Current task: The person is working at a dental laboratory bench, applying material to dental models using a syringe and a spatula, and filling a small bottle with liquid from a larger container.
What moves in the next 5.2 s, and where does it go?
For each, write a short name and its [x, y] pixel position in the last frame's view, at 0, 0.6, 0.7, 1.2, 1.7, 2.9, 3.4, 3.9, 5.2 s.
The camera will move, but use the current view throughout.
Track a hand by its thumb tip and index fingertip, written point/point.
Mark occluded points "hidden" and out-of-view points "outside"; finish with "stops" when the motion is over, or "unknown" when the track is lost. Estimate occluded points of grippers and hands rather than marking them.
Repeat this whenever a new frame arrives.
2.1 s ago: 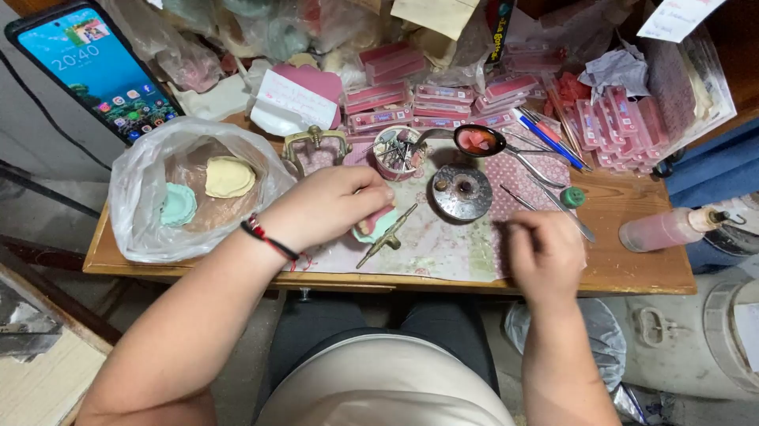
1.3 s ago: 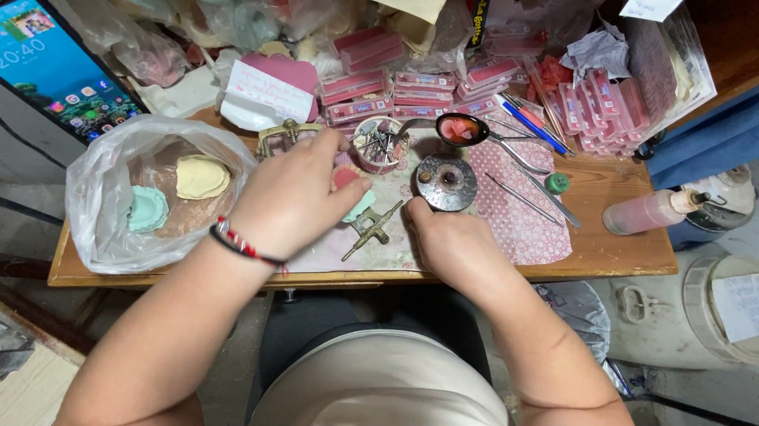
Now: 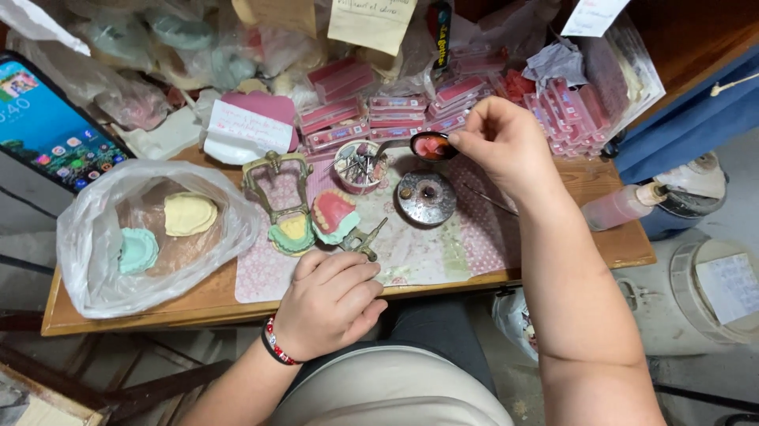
small brass burner cap: [404, 193] [404, 193] [404, 193] [404, 193] [404, 193] [404, 193] [442, 214] stops
left hand: [384, 297]/[376, 291] [385, 298]/[375, 292] [391, 299]/[380, 291] [432, 277]/[413, 260] [434, 255]/[414, 249] [416, 258]/[403, 237] [420, 256]/[419, 226] [429, 255]/[421, 222] [434, 256]/[427, 219]
right hand: [449, 136]/[472, 135] [484, 162]/[496, 153] [468, 200]/[460, 170] [467, 225]/[465, 178] [440, 236]/[475, 165] [452, 211]/[484, 162] [444, 210]/[458, 207] [437, 215]/[438, 209] [442, 212]/[445, 206]

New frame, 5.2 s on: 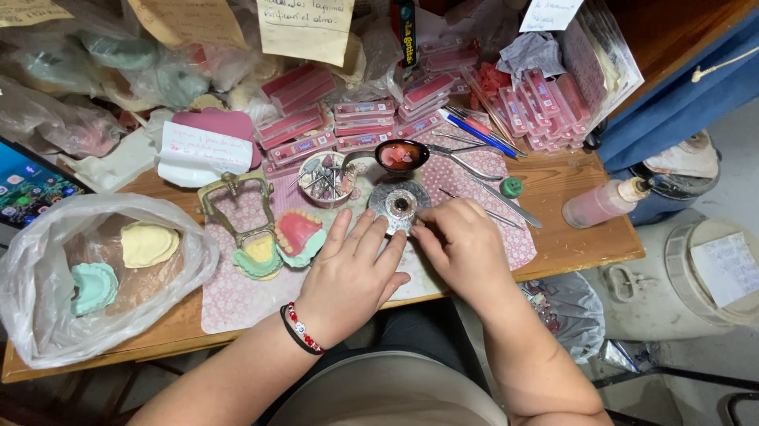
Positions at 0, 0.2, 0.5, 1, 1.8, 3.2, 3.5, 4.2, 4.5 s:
small brass burner cap: [417, 221] [419, 221] [419, 222] hidden hidden hidden [466, 214] stops
small round glass jar: hidden hidden hidden hidden hidden outside [392, 272] [389, 260] [413, 276]
plastic syringe with white plunger: hidden hidden hidden hidden hidden hidden [425, 278] [485, 225] [491, 230]
left hand: [411, 273]/[401, 234] [410, 273]/[400, 234] [411, 272]/[400, 234] [411, 273]/[402, 232] [407, 295]/[396, 236] outside [385, 326]/[395, 311] [418, 284]/[409, 254] [458, 300]/[451, 267]
right hand: [417, 226]/[419, 219] [414, 227]/[428, 216] [410, 230]/[425, 211] [444, 214]/[441, 202] [464, 214]/[480, 226] [474, 228]/[465, 215] [432, 323]/[453, 253] [523, 244]/[509, 238] [591, 272]/[599, 283]

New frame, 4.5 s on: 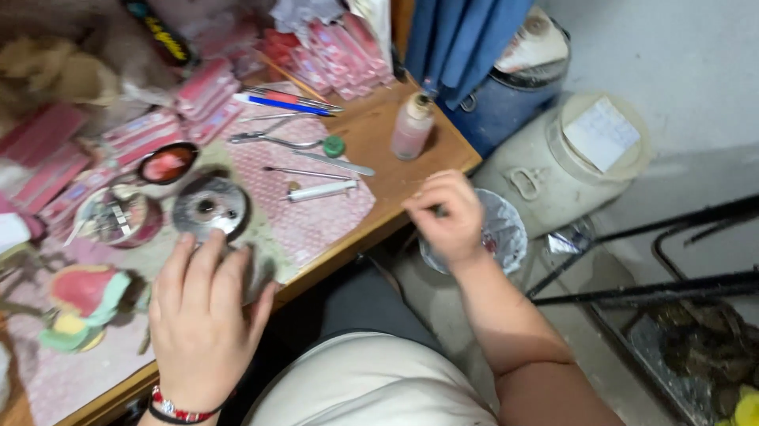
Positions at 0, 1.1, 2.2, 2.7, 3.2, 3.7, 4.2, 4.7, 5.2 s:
small round glass jar: [251, 272] [214, 276] [214, 276] [214, 276] [214, 276] [214, 276] [214, 276] [228, 278] [242, 278]
large clear bottle with blue flip cap: hidden hidden [463, 192] [469, 284] [303, 363] [279, 348] [334, 302] [351, 274] [368, 250]
left hand: [276, 281]/[244, 254] [364, 247]/[361, 250] [374, 271]/[368, 254] [448, 340]/[418, 251] [343, 381]/[281, 306] [312, 388]/[243, 313] [260, 361]/[200, 286] [240, 303]/[183, 264] [248, 303]/[207, 260]
right hand: [408, 198]/[417, 205] [427, 197]/[424, 197] [475, 178]/[478, 160] [510, 253]/[498, 219] [303, 337]/[305, 317] [332, 338]/[308, 261] [321, 359]/[349, 257] [353, 308]/[351, 226] [371, 277]/[327, 216]

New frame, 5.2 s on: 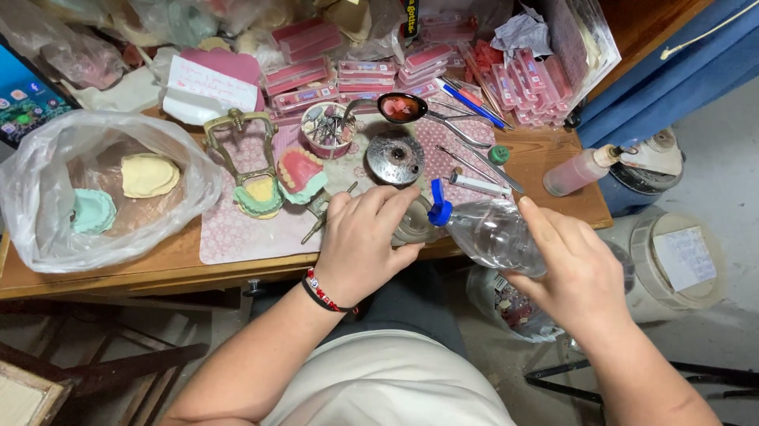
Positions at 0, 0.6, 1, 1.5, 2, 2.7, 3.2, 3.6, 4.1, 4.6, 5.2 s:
large clear bottle with blue flip cap: [534, 246] [552, 236] [563, 233] [570, 230] [570, 228] [567, 228] [565, 228] [565, 228] [561, 228] [557, 228] [552, 230]
left hand: [414, 242]/[417, 192] [417, 246]/[411, 205] [417, 247]/[411, 209] [416, 249]/[410, 211] [416, 248]/[409, 210] [417, 249]/[406, 210] stops
right hand: [510, 271]/[525, 203] [537, 259]/[519, 196] [547, 246]/[519, 192] [574, 227]/[516, 188] [568, 225]/[511, 187] [566, 233]/[510, 187] [558, 228]/[509, 185] [552, 230]/[507, 185] [552, 235]/[509, 186] [553, 232]/[507, 187] [542, 250]/[511, 188]

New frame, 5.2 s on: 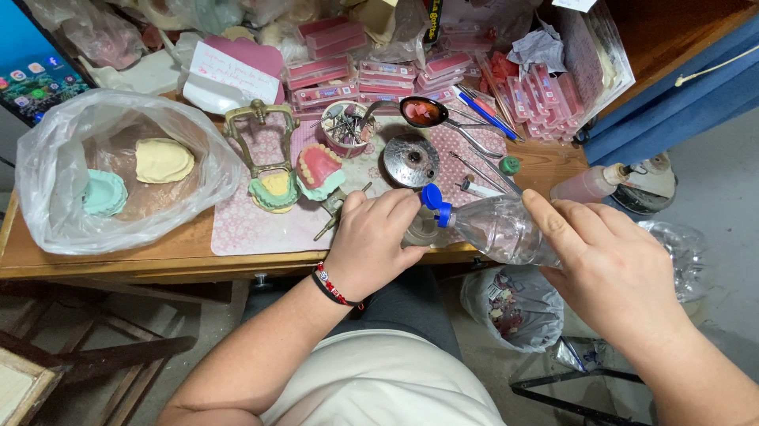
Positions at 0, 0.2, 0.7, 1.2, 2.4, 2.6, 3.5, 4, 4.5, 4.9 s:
small round glass jar: [422, 226] [421, 226] [414, 218] [407, 213] [401, 215] stops
large clear bottle with blue flip cap: [567, 240] [558, 243] [508, 252] [497, 257] [745, 261] [750, 241] [682, 165] [686, 162] [686, 162] [666, 167]
small pink bottle with metal nozzle: [589, 185] [589, 185] [589, 185] [589, 185] [589, 185] [594, 186] [555, 165] [561, 167] stops
left hand: [423, 250]/[417, 210] [419, 246]/[421, 201] [416, 238]/[420, 189] [407, 234]/[409, 186] [563, 255]/[577, 200] [599, 218]/[589, 152] [560, 186]/[547, 152] [548, 239]/[550, 171] [453, 302]/[453, 260] [447, 308]/[449, 268]
right hand: [553, 259]/[530, 197] [542, 266]/[533, 198] [492, 288]/[505, 204] [479, 297]/[522, 211] [694, 249]/outside [695, 225]/outside [632, 160]/[732, 156] [643, 214]/[678, 218] [499, 205]/[515, 182] [620, 175]/[716, 174]

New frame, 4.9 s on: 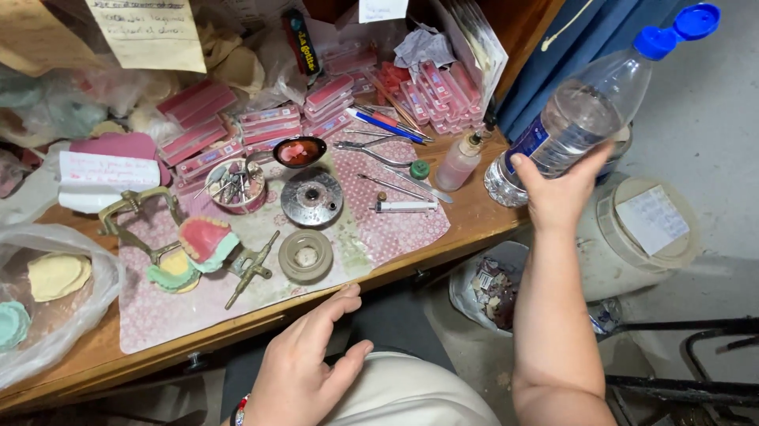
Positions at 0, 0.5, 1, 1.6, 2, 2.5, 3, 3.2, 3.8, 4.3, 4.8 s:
plastic syringe with white plunger: [407, 206] [407, 206] [407, 206] [407, 206] [407, 206] [396, 222] [326, 255] [318, 264] [317, 265] [336, 264] [366, 233]
large clear bottle with blue flip cap: [569, 130] [590, 142] [589, 150] stops
left hand: [364, 345]/[355, 304] [363, 347]/[354, 303] [355, 346]/[346, 304] [343, 352]/[333, 313] [330, 351]/[317, 315] [282, 308]/[268, 284] [322, 273]/[292, 232] [328, 264]/[313, 231] [323, 265]/[319, 248] [320, 264]/[316, 246] [329, 265]/[294, 225]
right hand: [520, 153]/[608, 128] [535, 164]/[620, 148] [537, 179]/[628, 167] [448, 184]/[474, 155] [442, 191]/[454, 188] [420, 227]/[425, 215] [357, 265]/[368, 234] [338, 274]/[344, 243] [339, 275]/[349, 248] [332, 276]/[336, 243] [372, 231]/[379, 216]

